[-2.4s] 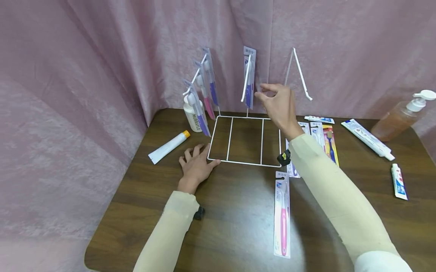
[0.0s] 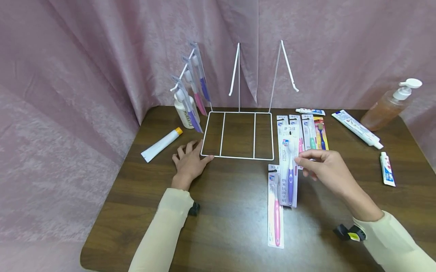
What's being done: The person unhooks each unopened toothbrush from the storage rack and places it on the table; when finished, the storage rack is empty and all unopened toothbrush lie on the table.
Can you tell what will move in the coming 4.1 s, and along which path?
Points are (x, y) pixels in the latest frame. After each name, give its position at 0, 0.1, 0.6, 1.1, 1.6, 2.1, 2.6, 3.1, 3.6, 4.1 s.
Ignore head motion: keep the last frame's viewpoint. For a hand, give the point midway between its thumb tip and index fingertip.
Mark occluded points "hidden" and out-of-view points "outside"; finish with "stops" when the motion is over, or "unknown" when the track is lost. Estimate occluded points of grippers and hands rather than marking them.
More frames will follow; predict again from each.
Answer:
packaged purple toothbrush: (290, 166) (292, 174) (297, 201) (294, 211) (294, 211) stops
right hand: (292, 159) (295, 166) (297, 188) (294, 196) (294, 197) (295, 197) (295, 198) (295, 198) (296, 198) (289, 170)

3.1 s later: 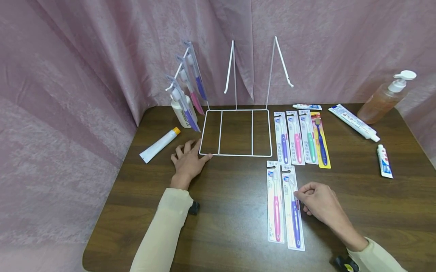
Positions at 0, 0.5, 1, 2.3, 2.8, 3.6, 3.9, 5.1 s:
packaged purple toothbrush: (185, 104) (185, 104) (185, 104) (184, 103) (186, 104) (197, 113) (211, 129) (311, 183)
right hand: (294, 194) (295, 194) (287, 166) (184, 105) (185, 105) (197, 112) (211, 128) (310, 175)

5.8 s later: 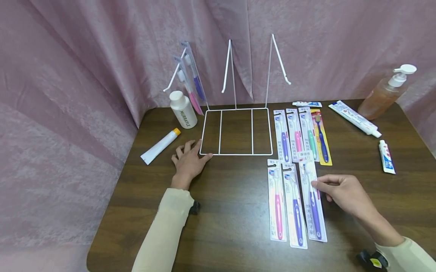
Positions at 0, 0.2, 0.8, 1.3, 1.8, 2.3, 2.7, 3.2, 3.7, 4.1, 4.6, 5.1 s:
packaged purple toothbrush: (311, 196) (311, 200) (311, 204) (312, 204) (312, 204) (311, 204) (311, 205) (300, 231) stops
right hand: (310, 182) (309, 184) (309, 188) (311, 190) (312, 190) (312, 191) (312, 191) (309, 174) (246, 130) (213, 108) (193, 90) (189, 88)

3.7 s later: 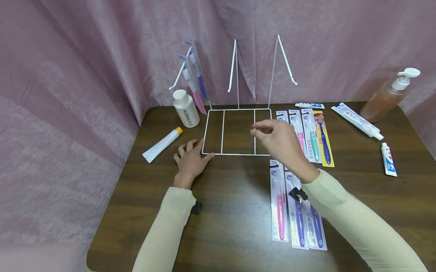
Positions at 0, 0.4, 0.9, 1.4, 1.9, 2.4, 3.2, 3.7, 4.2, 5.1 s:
packaged pink toothbrush: (193, 85) (193, 85) (193, 85) (193, 85) (197, 86) (207, 105) (252, 132) (288, 155) (317, 172) (329, 201)
right hand: (250, 130) (217, 107) (197, 89) (193, 86) (196, 86) (208, 105) (253, 131) (290, 146) (317, 164) (328, 187)

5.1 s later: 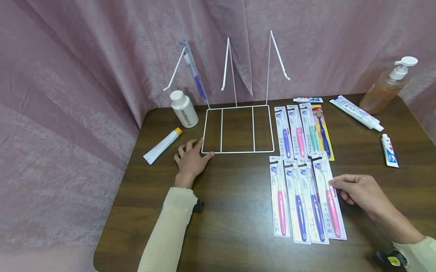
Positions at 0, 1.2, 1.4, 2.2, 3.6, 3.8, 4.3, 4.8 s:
packaged pink toothbrush: (328, 195) (328, 199) (328, 199) (327, 199) (315, 221) (315, 221) (315, 221) hidden
right hand: (328, 182) (329, 184) (330, 185) (330, 185) (290, 155) (264, 137) (221, 101) (202, 80)

